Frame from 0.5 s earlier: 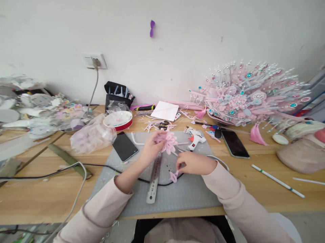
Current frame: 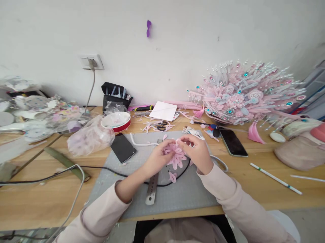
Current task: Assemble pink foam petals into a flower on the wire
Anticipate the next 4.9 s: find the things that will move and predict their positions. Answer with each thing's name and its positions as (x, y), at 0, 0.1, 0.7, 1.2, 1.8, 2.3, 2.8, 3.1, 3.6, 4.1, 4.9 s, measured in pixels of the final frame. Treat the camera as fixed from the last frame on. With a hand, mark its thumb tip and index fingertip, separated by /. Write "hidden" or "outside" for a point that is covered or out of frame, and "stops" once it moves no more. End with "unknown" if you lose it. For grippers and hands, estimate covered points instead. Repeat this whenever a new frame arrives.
pink foam flower on wire: (175, 155) (175, 155) (173, 155) (166, 141) (170, 146) (175, 157) (174, 158) (172, 156) (164, 139) (167, 145) (169, 146)
pink foam petal: hidden hidden hidden (192, 160) (185, 150) hidden hidden hidden hidden hidden hidden
pink foam petal: (171, 175) (171, 175) (171, 175) (171, 175) (171, 175) (171, 175) (171, 175) (171, 175) (171, 175) (170, 172) (179, 161)
pink foam petal: (174, 179) (174, 179) (174, 179) (174, 179) (174, 179) (174, 179) (174, 179) (174, 179) (174, 179) (173, 173) (178, 168)
left hand: (175, 152)/(177, 142) (174, 152)/(177, 142) (175, 152)/(177, 143) (164, 140)/(163, 131) (169, 144)/(168, 135) (175, 155)/(176, 147) (176, 155)/(174, 148) (174, 152)/(173, 145) (162, 139)/(160, 131) (167, 144)/(165, 136) (169, 145)/(167, 138)
right hand: (179, 142)/(178, 142) (177, 144)/(177, 144) (175, 147)/(176, 149) (188, 157)/(191, 156) (186, 150)/(187, 152) (171, 143)/(170, 147) (168, 146)/(170, 149) (167, 147)/(166, 149) (174, 180)/(176, 174) (173, 170)/(171, 175) (181, 164)/(179, 166)

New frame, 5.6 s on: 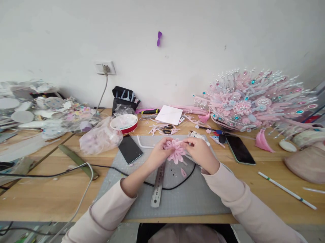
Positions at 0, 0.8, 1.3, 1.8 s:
right hand: (181, 144)/(178, 146) (180, 147)/(178, 150) (200, 139)/(199, 137) unknown

